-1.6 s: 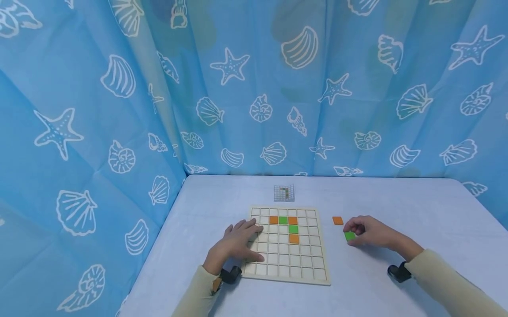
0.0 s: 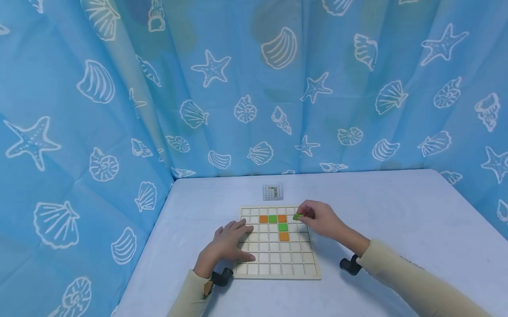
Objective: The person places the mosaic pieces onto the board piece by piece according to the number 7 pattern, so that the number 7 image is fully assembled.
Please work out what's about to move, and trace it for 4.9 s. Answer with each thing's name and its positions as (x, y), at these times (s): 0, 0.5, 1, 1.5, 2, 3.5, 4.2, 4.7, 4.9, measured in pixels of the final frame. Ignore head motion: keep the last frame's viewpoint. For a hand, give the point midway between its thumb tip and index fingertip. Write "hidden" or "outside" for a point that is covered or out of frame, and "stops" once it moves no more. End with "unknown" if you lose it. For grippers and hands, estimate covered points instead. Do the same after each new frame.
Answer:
green square mosaic tile: (298, 217) (284, 242) stops
right hand: (300, 216) (287, 237) (288, 240) (288, 241) (288, 239) (291, 232) (324, 211) stops

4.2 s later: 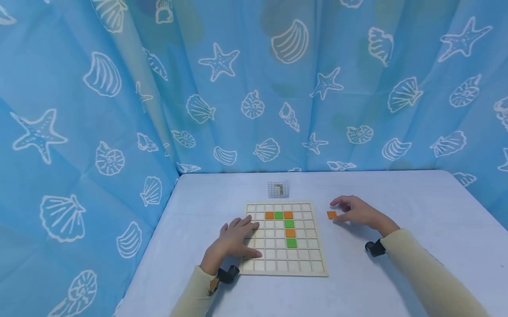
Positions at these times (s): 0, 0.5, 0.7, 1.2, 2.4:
orange square mosaic tile: (332, 215) (332, 212) (333, 212) (337, 210) (292, 251)
right hand: (331, 211) (332, 211) (333, 210) (337, 209) (294, 246)

